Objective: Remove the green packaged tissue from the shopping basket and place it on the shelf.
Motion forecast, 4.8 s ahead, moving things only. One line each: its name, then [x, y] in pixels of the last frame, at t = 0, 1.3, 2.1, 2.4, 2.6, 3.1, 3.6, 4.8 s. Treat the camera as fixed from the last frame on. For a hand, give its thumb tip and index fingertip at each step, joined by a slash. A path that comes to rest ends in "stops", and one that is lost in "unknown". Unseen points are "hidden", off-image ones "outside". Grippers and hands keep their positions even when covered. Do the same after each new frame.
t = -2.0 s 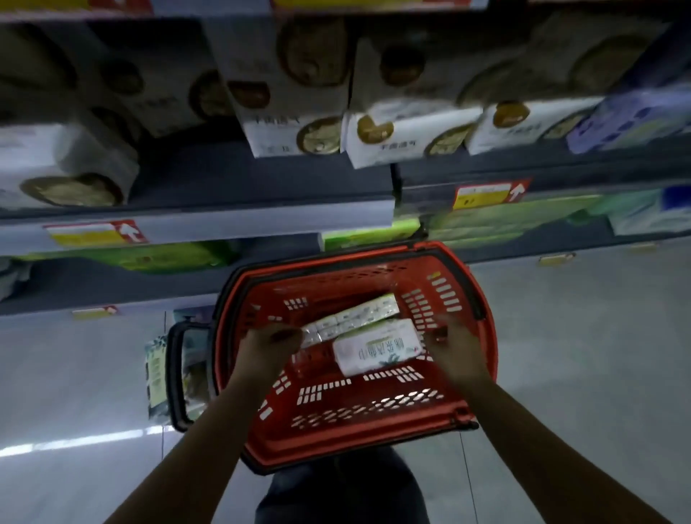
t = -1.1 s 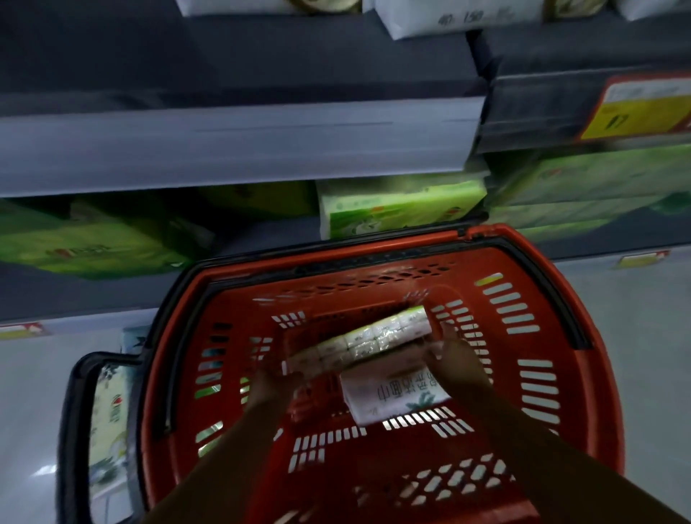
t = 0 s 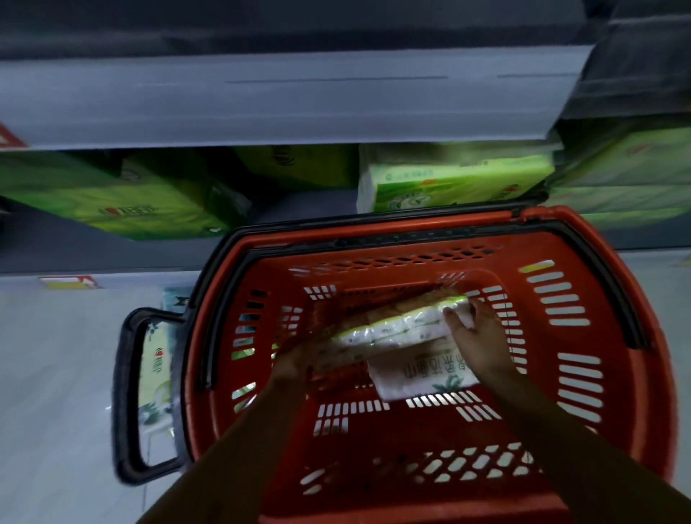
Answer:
green tissue pack: [391, 330] [425, 396] hidden hidden hidden hidden hidden hidden
left hand: [318, 340]/[333, 340] [213, 447]/[250, 408] unknown
right hand: [445, 309]/[461, 295] [605, 335]/[641, 360] unknown

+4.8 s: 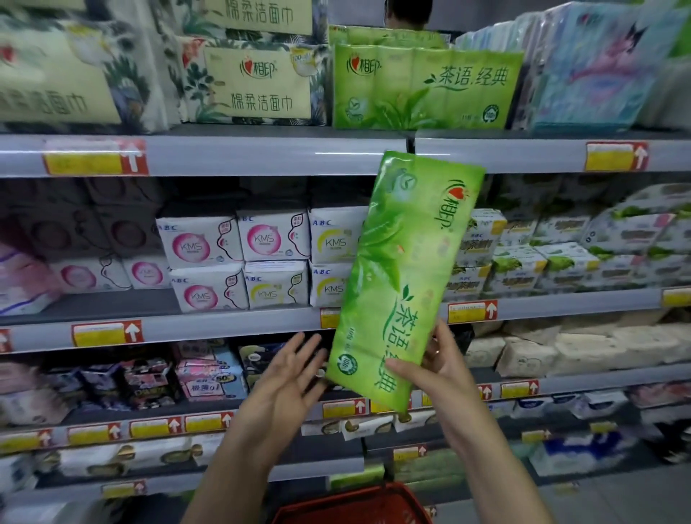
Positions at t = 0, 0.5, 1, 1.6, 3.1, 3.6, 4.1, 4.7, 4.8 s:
green tissue pack: [405, 280] [370, 307] [359, 337] [338, 272] [436, 59] [434, 91] stops
left hand: [300, 357]/[310, 331] [280, 314]/[284, 282] [265, 310]/[280, 288] [215, 280]/[232, 258] [334, 77]/[335, 30] [345, 108]/[346, 90] [355, 122]/[346, 103] [351, 111]/[331, 80] [347, 98]/[328, 69]
right hand: [386, 365]/[404, 313] [415, 373]/[404, 316] [429, 371]/[398, 317] [456, 321]/[442, 271] [540, 79]/[540, 67] [513, 101]/[512, 92] [515, 106]/[521, 101] [535, 96]/[561, 76] [553, 95]/[567, 81]

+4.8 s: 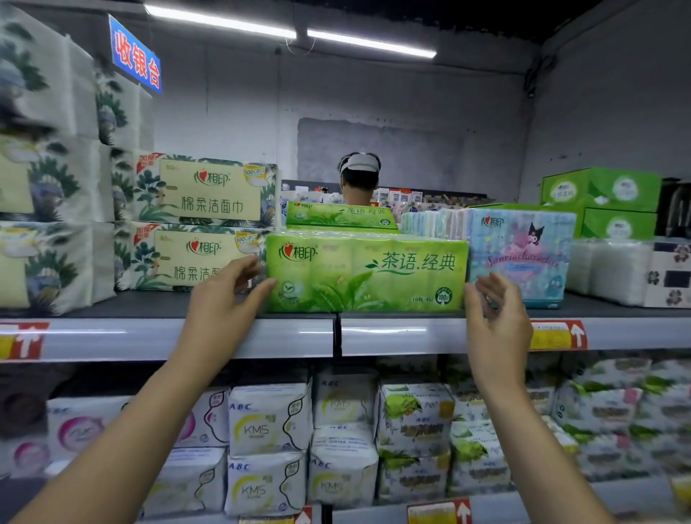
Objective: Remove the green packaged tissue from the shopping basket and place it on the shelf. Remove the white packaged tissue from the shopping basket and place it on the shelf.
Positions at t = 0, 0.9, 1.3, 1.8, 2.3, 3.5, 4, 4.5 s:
left hand: [273, 282]/[259, 255] [134, 403]/[162, 394] outside outside outside outside unknown
right hand: [469, 285]/[483, 271] [442, 408]/[423, 412] [362, 523]/outside outside outside outside outside outside

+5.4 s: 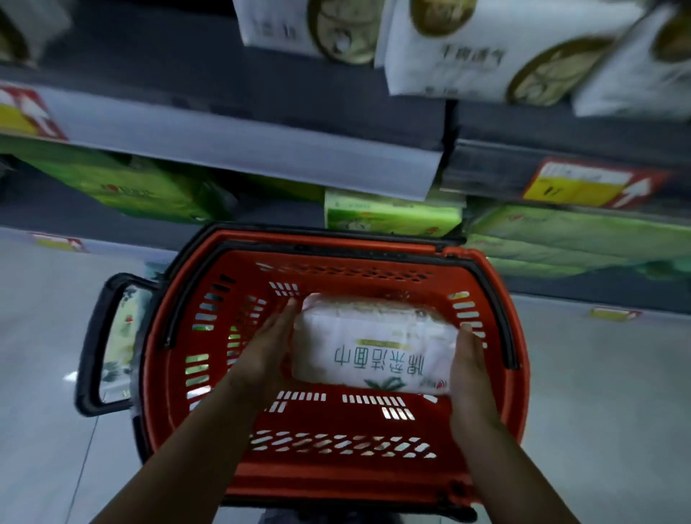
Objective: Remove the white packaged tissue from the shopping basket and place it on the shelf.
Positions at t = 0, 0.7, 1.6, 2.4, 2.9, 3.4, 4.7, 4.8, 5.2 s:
white tissue pack with leaf print: [374, 345] [412, 375] hidden hidden hidden hidden hidden hidden hidden
left hand: [306, 294]/[314, 308] [186, 333]/[227, 319] unknown
right hand: [465, 325]/[454, 323] [669, 348]/[614, 314] unknown

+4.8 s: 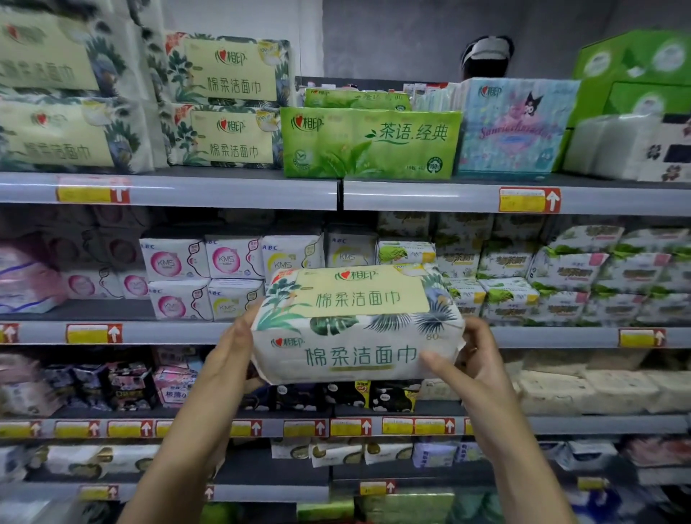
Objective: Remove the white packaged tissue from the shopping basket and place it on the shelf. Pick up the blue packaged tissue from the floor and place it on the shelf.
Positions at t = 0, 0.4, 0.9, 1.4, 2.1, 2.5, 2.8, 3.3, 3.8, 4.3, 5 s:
white tissue pack with leaf print: [357, 323] [337, 308] [280, 295] [218, 194] [183, 99] [208, 125] [212, 130] [211, 135] stops
left hand: [240, 310]/[272, 293] [256, 322]/[251, 309] [192, 341]/[177, 313] [118, 229]/[92, 181] [124, 145]/[102, 103] [151, 161]/[142, 131] [153, 163]/[145, 138] [161, 169]/[160, 142] [112, 156]/[119, 135] [97, 222]/[102, 209] [40, 335]/[45, 324]
right hand: [424, 355]/[439, 321] [414, 365]/[423, 326] [380, 343]/[374, 310] [302, 229]/[314, 202] [245, 129]/[247, 99] [265, 155]/[275, 136] [270, 156]/[289, 140] [269, 158]/[274, 132] [270, 154]/[262, 137] [282, 213]/[266, 207] [257, 326]/[238, 325]

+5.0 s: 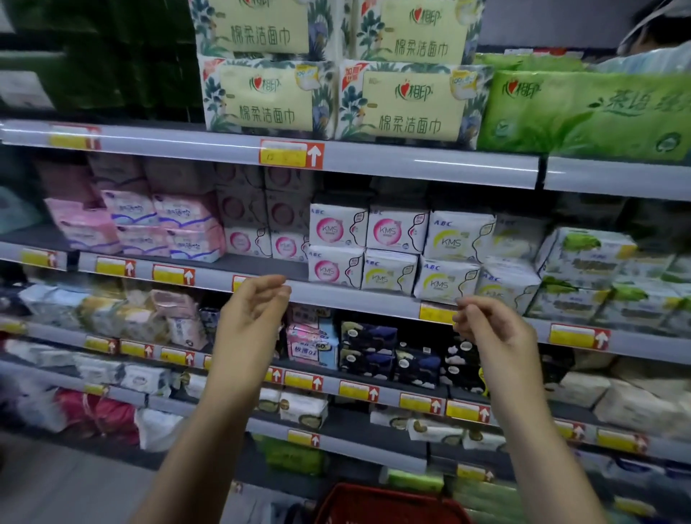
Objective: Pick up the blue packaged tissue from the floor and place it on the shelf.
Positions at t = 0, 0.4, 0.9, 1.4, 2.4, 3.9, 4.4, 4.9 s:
blue cartoon tissue pack: hidden hidden outside outside outside outside [198, 508] [195, 431]
left hand: [286, 287]/[289, 277] [226, 303]/[229, 293] [191, 359]/[199, 355] [188, 444]/[192, 439] outside outside [187, 515]/[193, 515] [178, 453]/[184, 435]
right hand: [469, 305]/[453, 301] [377, 329]/[362, 325] [272, 384]/[269, 378] [260, 474]/[256, 468] outside outside outside [192, 462]/[199, 460]

